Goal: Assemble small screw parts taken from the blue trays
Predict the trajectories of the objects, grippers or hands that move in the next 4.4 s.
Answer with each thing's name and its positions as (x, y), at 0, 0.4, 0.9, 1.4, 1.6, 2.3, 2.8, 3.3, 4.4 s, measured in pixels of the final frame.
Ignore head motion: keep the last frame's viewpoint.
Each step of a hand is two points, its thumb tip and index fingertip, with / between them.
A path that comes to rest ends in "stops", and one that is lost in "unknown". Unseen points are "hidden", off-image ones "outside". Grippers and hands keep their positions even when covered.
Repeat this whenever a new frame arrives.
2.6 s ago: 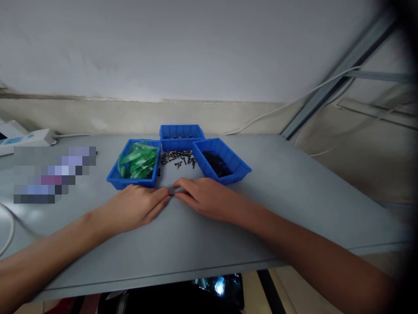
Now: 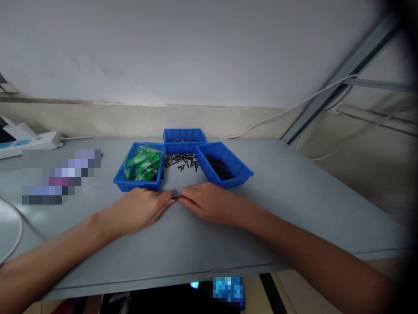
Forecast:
left hand: (174, 203)/(165, 207) (174, 203)/(166, 207) (172, 203)/(166, 207) (173, 206)/(174, 204) (173, 207)/(175, 203) (173, 207)/(168, 208) (173, 207)/(165, 209) (174, 210)/(169, 214) (176, 222)/(157, 226)
right hand: (181, 202)/(186, 206) (178, 200)/(181, 199) (180, 203)/(185, 203) (181, 202)/(185, 203) (181, 202)/(186, 204) (177, 212)/(184, 207) (180, 204)/(186, 206) stops

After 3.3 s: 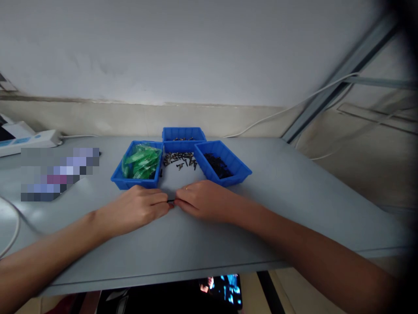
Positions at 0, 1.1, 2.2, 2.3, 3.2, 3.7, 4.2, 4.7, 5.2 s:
left hand: (171, 207)/(166, 211) (172, 219)/(154, 223) (174, 214)/(160, 215) (174, 214)/(161, 214) (170, 204)/(164, 203) (172, 205)/(165, 206) (171, 203)/(164, 204) (168, 199)/(163, 199) (169, 198)/(164, 198)

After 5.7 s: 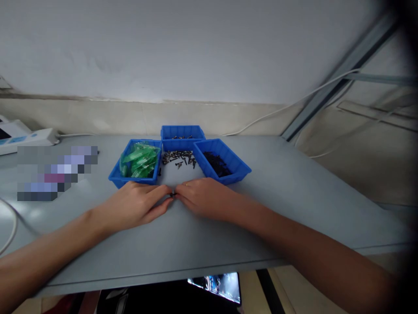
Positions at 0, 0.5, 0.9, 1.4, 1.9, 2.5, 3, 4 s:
left hand: (169, 202)/(168, 197) (170, 203)/(170, 199) (168, 203)/(165, 202) (167, 206)/(161, 208) (166, 202)/(161, 205) (168, 205)/(170, 203) (169, 202)/(166, 202) (169, 201)/(164, 204)
right hand: (179, 196)/(181, 200) (179, 198)/(182, 201) (177, 199)/(182, 202) (174, 204)/(181, 204) (177, 204)/(182, 204) (176, 201)/(182, 202) stops

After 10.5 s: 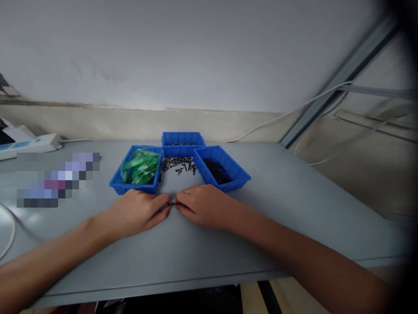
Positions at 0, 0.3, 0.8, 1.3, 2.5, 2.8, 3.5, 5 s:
small black screw: (172, 203) (172, 204) (173, 205) (173, 203) (175, 200) (173, 200) (173, 200) (171, 194)
left hand: (168, 208)/(162, 209) (168, 209)/(162, 210) (168, 209)/(165, 210) (168, 209)/(162, 210) (171, 208)/(172, 201) (170, 206)/(167, 206) (171, 208)/(174, 201) (169, 206)/(161, 210)
right hand: (179, 207)/(182, 207) (179, 207)/(182, 207) (179, 207)/(181, 207) (179, 206)/(182, 206) (178, 204)/(178, 206) (180, 204)/(183, 205) (179, 202)/(182, 206) (188, 198)/(180, 202)

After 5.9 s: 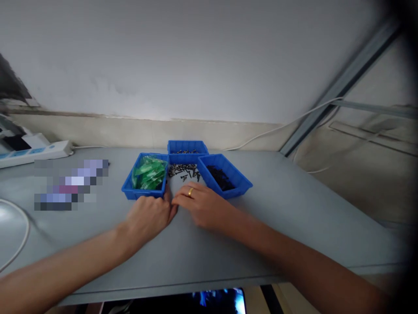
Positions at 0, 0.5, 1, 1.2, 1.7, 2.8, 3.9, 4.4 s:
small black screw: (177, 191) (177, 187) (178, 198) (177, 202) (177, 205) (183, 206) (179, 205) (178, 205)
left hand: (174, 203)/(168, 194) (175, 203)/(170, 194) (172, 208)/(166, 204) (173, 209)/(167, 210) stops
right hand: (189, 203)/(176, 206) (185, 201)/(176, 198) (186, 200)/(178, 202) (186, 201)/(178, 206) (186, 206)/(180, 209) (185, 206)/(186, 207) stops

